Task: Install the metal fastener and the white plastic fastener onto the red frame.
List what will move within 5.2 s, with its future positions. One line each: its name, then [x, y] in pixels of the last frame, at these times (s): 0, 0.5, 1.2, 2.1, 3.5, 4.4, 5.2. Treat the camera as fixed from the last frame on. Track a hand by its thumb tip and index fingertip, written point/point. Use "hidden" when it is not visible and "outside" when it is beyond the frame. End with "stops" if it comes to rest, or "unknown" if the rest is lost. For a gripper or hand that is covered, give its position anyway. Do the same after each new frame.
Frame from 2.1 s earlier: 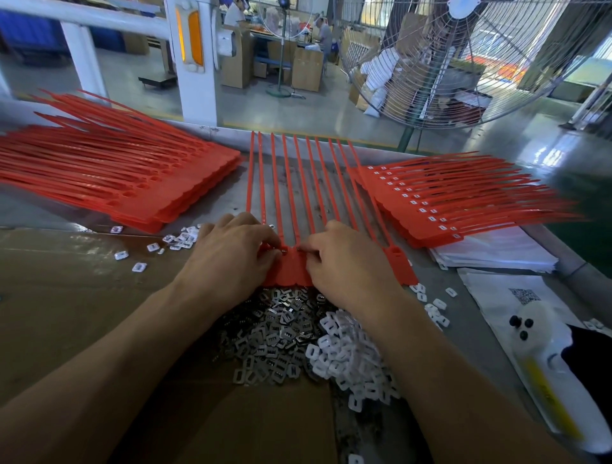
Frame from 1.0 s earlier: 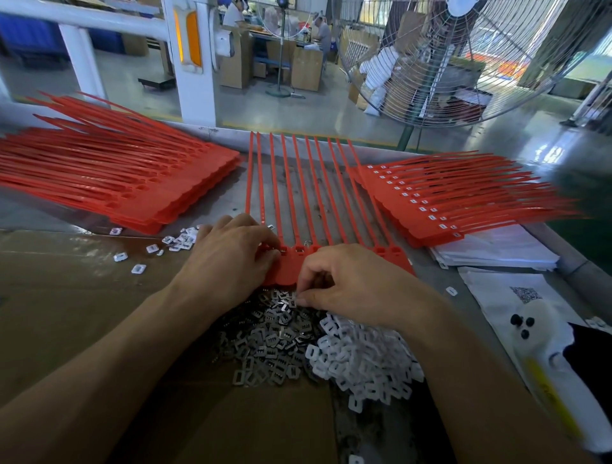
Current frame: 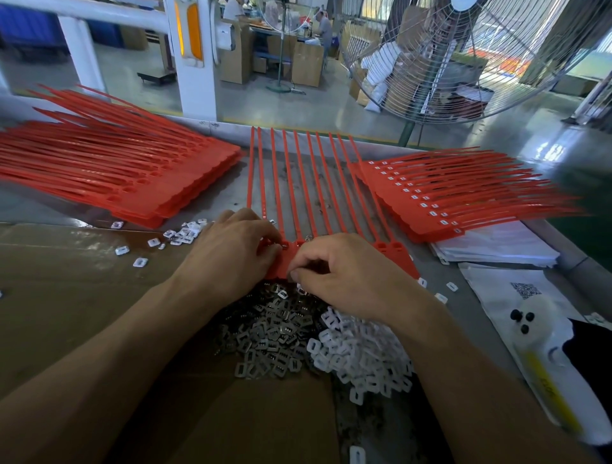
small metal fastener: [291, 275] [295, 258] [307, 237] [303, 229] [318, 244] stops
left hand: [279, 242]/[284, 234] [281, 241]/[285, 234] [294, 239]/[299, 230] [302, 231]/[297, 235] [279, 241]/[274, 231] stops
right hand: [293, 272]/[288, 279] [296, 258]/[296, 265] [314, 235]/[307, 239] [308, 227]/[303, 231] [319, 233]/[319, 239] stops

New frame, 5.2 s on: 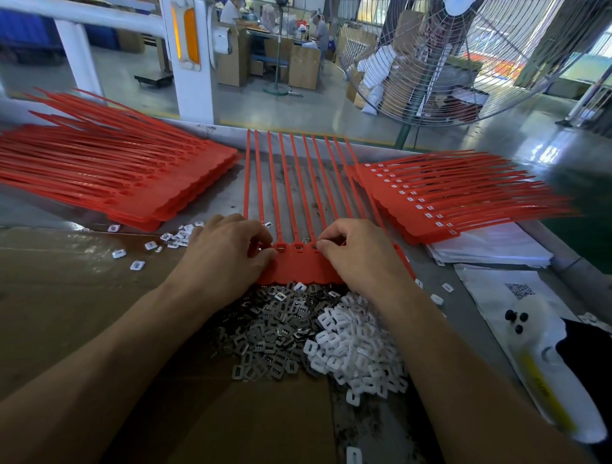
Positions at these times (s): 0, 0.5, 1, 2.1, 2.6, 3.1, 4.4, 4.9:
small metal fastener: [299, 286] [299, 286] [299, 286] [296, 285] [305, 244] hidden hidden hidden
small metal fastener: hidden hidden hidden hidden hidden hidden [287, 268] [304, 242]
left hand: [278, 244]/[273, 235] [277, 245]/[272, 235] [277, 245]/[272, 234] [275, 243]/[272, 235] [296, 248]/[297, 238] [280, 235]/[282, 233] [281, 237]/[286, 236] [300, 250]/[302, 241]
right hand: [318, 238]/[317, 241] [323, 235]/[321, 239] [338, 251]/[345, 255] [291, 279]/[292, 279] [308, 240]/[306, 241] [299, 282]/[302, 283] [285, 268]/[286, 273] [306, 238]/[299, 248]

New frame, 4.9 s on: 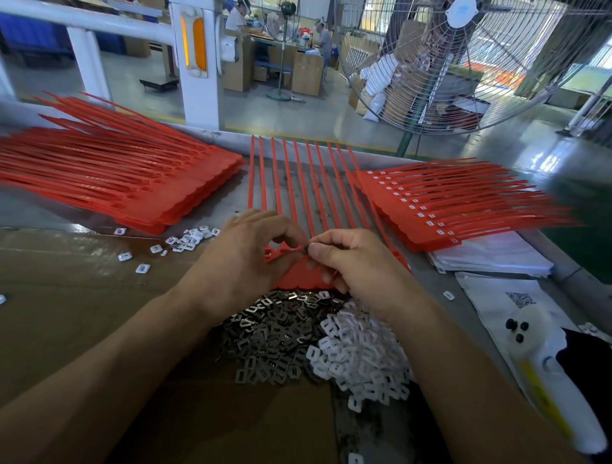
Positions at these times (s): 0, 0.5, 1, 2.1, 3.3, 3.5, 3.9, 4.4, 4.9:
small metal fastener: [307, 249] [302, 236] [348, 226] [325, 241] [301, 248] [291, 248] [309, 238] [343, 246] [333, 251]
left hand: [304, 257]/[306, 247] [298, 241]/[294, 243] [276, 238]/[282, 235] [283, 258]/[287, 243] [282, 262]/[282, 235] [282, 263]/[281, 237] [282, 260]/[286, 240] [284, 257]/[295, 245] [284, 259]/[295, 246]
right hand: [310, 245]/[302, 254] [308, 235]/[300, 239] [354, 220]/[348, 226] [327, 240]/[324, 246] [304, 239]/[299, 245] [296, 240]/[292, 246] [313, 230]/[310, 238] [347, 236]/[345, 244] [337, 241]/[334, 249]

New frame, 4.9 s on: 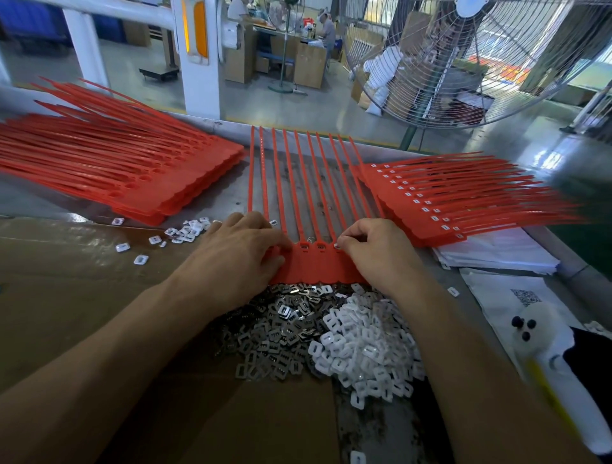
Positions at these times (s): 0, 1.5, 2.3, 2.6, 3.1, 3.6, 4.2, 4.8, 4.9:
small metal fastener: hidden [309, 293] [306, 267] [308, 255] [362, 228] [357, 239] [350, 244] stops
left hand: [286, 252]/[297, 239] [283, 252]/[292, 238] [289, 252]/[296, 241] [298, 264]/[306, 252] [272, 243]/[288, 239] [230, 230]/[265, 216] [232, 226]/[265, 215] [222, 226]/[254, 226] [221, 231]/[253, 235]
right hand: [340, 235]/[338, 242] [306, 298]/[313, 288] [305, 266]/[310, 270] [312, 259]/[310, 262] [364, 226]/[361, 231] [362, 234]/[357, 240] [354, 237]/[351, 244] [350, 239]/[352, 243] [350, 238]/[353, 241]

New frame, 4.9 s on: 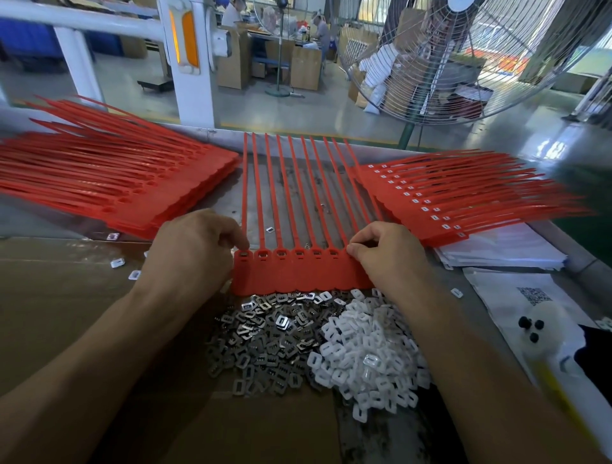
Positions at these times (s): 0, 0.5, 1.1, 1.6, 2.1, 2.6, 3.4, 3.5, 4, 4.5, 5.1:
small metal fastener: hidden hidden hidden hidden hidden [285, 309] [300, 248] [300, 248] [302, 247] [293, 238] [354, 227]
left hand: [215, 242]/[248, 244] [227, 245]/[254, 248] [226, 245]/[252, 252] [224, 245]/[252, 248] [221, 236]/[251, 240] [243, 241]/[273, 247] [301, 257]/[300, 252] [301, 255]/[299, 253] [295, 251]/[301, 249] [290, 243]/[291, 251] [281, 242]/[283, 248]
right hand: [348, 242]/[351, 245] [352, 239]/[352, 242] [349, 236]/[349, 242] [331, 244]/[331, 249] [296, 313]/[297, 301] [288, 312]/[291, 305] [304, 249]/[300, 247] [304, 248]/[301, 246] [306, 246]/[300, 240] [300, 240]/[294, 235] [357, 224]/[353, 226]

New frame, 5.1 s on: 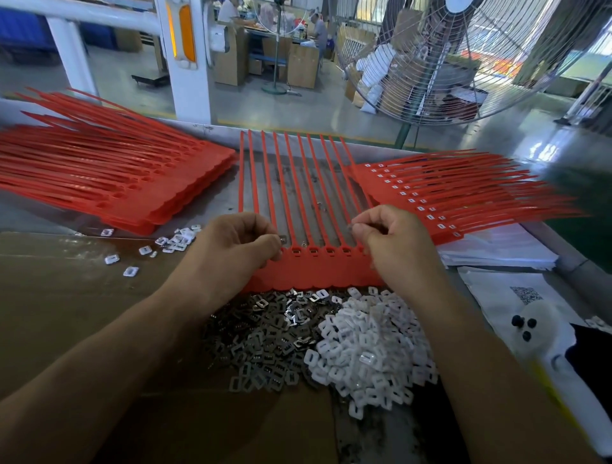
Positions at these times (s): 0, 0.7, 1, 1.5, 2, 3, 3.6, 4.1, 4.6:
small metal fastener: [351, 226] [364, 247] [363, 248] [363, 247] [363, 248] hidden hidden [362, 249] [362, 249]
small metal fastener: [279, 240] [290, 253] [291, 252] [291, 253] [292, 253] [292, 247] [295, 246] [351, 228] [382, 248]
left hand: [279, 240]/[281, 246] [287, 249]/[287, 258] [289, 250]/[288, 256] [286, 251]/[287, 257] [289, 252]/[288, 258] [290, 247]/[287, 255] [295, 248]/[293, 257] [293, 258]/[291, 264] [302, 296]/[308, 292]
right hand: [355, 223]/[351, 225] [370, 240]/[364, 242] [368, 242]/[363, 248] [364, 242]/[361, 245] [364, 238]/[363, 242] [297, 243]/[296, 246] [298, 245]/[297, 249] [353, 222]/[354, 233] [390, 238]/[384, 245]

